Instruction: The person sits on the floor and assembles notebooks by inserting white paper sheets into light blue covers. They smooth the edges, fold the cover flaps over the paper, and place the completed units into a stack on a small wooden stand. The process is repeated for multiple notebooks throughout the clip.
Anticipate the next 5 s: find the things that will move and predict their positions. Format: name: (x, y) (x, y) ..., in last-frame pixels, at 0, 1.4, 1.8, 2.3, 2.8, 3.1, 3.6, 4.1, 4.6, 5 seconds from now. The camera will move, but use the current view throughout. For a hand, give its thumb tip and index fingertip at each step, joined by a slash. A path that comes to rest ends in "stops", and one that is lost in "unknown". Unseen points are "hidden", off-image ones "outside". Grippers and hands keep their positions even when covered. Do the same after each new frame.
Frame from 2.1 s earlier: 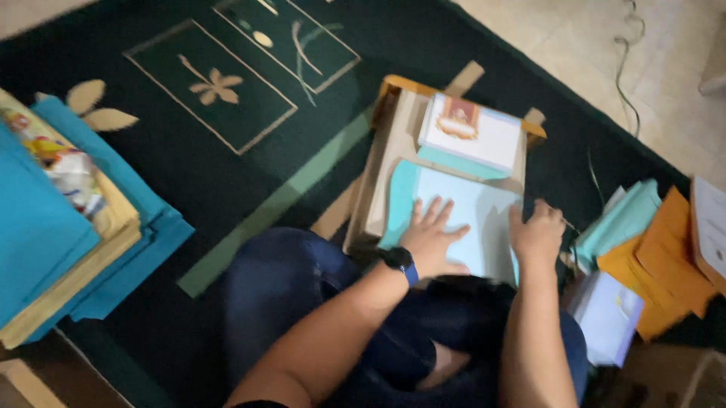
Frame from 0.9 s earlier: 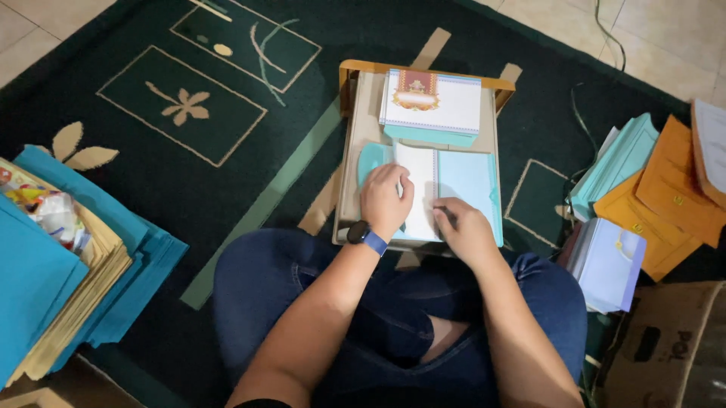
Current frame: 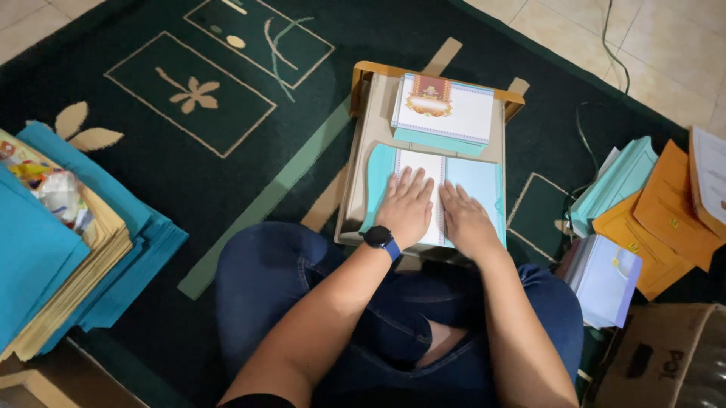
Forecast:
light blue and white folding card with red-gold emblem: (413, 196) (415, 194) (414, 193) (408, 202) (426, 214) (455, 181) (422, 200) (411, 202) (409, 202) (413, 207)
left hand: (430, 202)/(431, 180) (421, 194)/(426, 166) (438, 215)/(421, 185) (415, 219)/(419, 199) (425, 206)/(450, 185) (420, 172)/(416, 166) (423, 190)/(426, 175) (427, 196)/(424, 171) (421, 195)/(420, 170) (422, 199)/(426, 200)
right hand: (448, 212)/(442, 188) (462, 217)/(452, 207) (463, 218)/(464, 212) (448, 234)/(461, 224) (471, 224)/(470, 217) (481, 203)/(500, 188) (460, 210)/(462, 198) (443, 209)/(433, 183) (442, 229)/(435, 196) (460, 200)/(449, 198)

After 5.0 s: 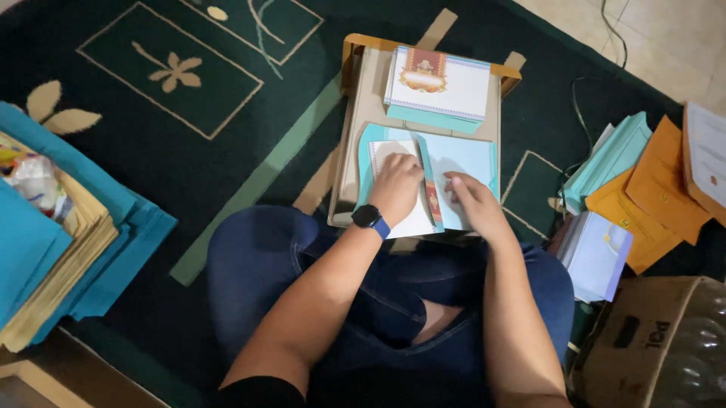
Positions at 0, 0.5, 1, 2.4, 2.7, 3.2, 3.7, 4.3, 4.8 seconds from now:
light blue and white folding card with red-gold emblem: (406, 187) (413, 181) (402, 184) (437, 164) (443, 165) (441, 159) (468, 76) (446, 80) (446, 80)
light blue and white folding card with red-gold emblem: (459, 164) (459, 164) (459, 164) (459, 164) (459, 164) (459, 164) (459, 164) (459, 164) (435, 178)
left hand: (416, 178)/(419, 179) (422, 178)/(436, 181) (414, 171)/(408, 149) (424, 177)/(440, 158) (400, 160)/(401, 139) (395, 159)/(394, 138) (404, 166)/(411, 146) (447, 211)/(447, 181) (443, 215)/(445, 182)
right hand: (455, 179)/(444, 177) (469, 180)/(456, 177) (435, 199)/(434, 182) (478, 210)/(517, 179) (450, 209)/(472, 175) (495, 198)/(481, 185) (504, 120)/(508, 108) (506, 134)/(528, 129) (481, 196)/(503, 180)

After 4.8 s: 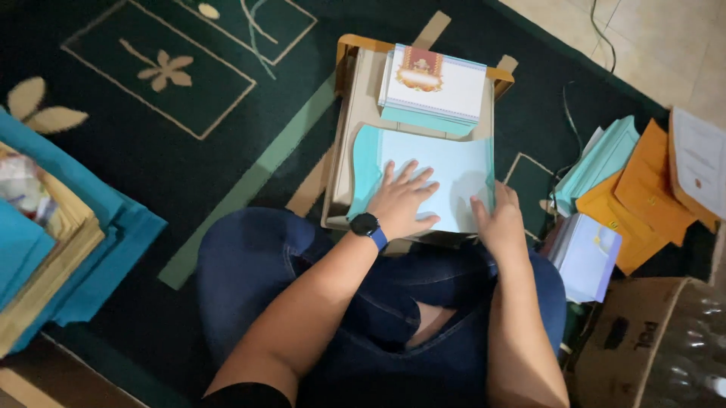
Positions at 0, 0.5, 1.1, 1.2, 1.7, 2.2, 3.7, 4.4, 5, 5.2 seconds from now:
light blue and white folding card with red-gold emblem: (427, 181) (452, 177) (392, 190) (385, 188) (373, 194) (388, 188) (402, 191) (387, 193) (398, 190) (408, 187)
left hand: (436, 218)/(437, 186) (390, 158)/(399, 143) (414, 185)/(411, 163) (412, 185)/(410, 162) (410, 182)/(411, 162) (407, 181)/(408, 159) (418, 176)/(417, 141) (405, 183)/(401, 155) (411, 183)/(425, 174) (413, 183)/(431, 176)
right hand: (473, 199)/(494, 183) (436, 212)/(433, 194) (432, 183)/(425, 159) (429, 171)/(423, 148) (433, 252)/(426, 229) (435, 211)/(448, 186) (431, 205)/(424, 202) (425, 186)/(408, 156) (470, 178)/(457, 174) (470, 184)/(456, 180)

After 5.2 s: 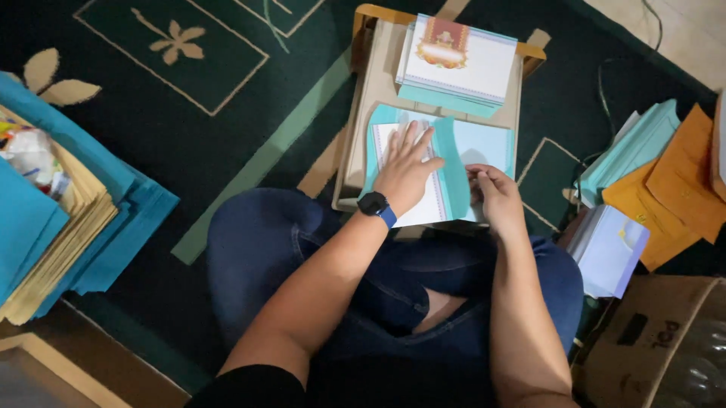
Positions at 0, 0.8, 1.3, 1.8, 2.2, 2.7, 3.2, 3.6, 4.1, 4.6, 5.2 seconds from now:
light blue and white folding card with red-gold emblem: (417, 172) (400, 176) (401, 179) (406, 170) (467, 170) (461, 144) (459, 65) (462, 60) stops
light blue and white folding card with red-gold emblem: (482, 153) (482, 153) (482, 153) (482, 153) (482, 153) (482, 153) (482, 153) (482, 153) (438, 164) (471, 169) (432, 172)
left hand: (423, 169)/(442, 163) (418, 163)/(414, 140) (408, 165)/(413, 143) (420, 206)/(426, 199) (428, 158)/(429, 159) (402, 142)/(388, 115) (418, 175)/(413, 151) (425, 185)/(413, 145) (430, 191)/(450, 169) (437, 193)/(449, 177) (419, 164)/(420, 119)
right hand: (483, 173)/(468, 168) (431, 191)/(422, 166) (431, 187)/(427, 157) (488, 167)/(465, 163) (502, 166)/(501, 152) (509, 146)/(504, 147) (489, 68)/(524, 48) (518, 106)/(548, 84) (489, 182)/(506, 174) (530, 178)/(475, 173) (441, 210)/(443, 188)

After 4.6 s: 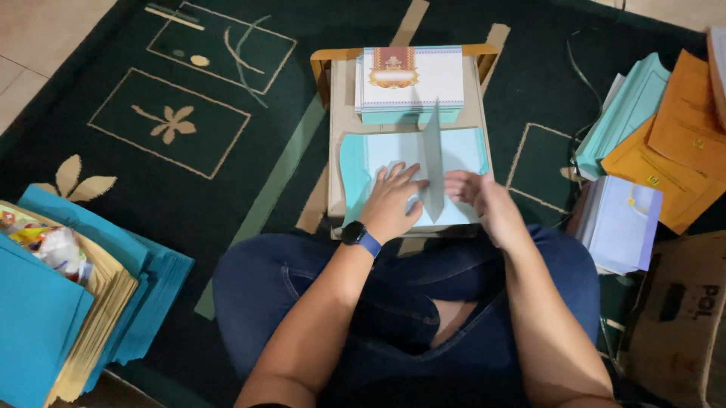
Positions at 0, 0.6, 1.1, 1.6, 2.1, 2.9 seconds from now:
light blue and white folding card with red-gold emblem: (420, 176) (389, 185) (382, 184) (377, 181) (380, 183) (396, 136)
left hand: (419, 201)/(428, 184) (393, 179)/(382, 138) (409, 188)/(409, 163) (403, 183)/(406, 160) (402, 186)/(406, 162) (373, 157)/(367, 150)
right hand: (490, 169)/(446, 174) (423, 217)/(422, 195) (422, 179)/(416, 153) (420, 209)/(421, 201) (422, 201)/(436, 184) (463, 170)/(496, 138)

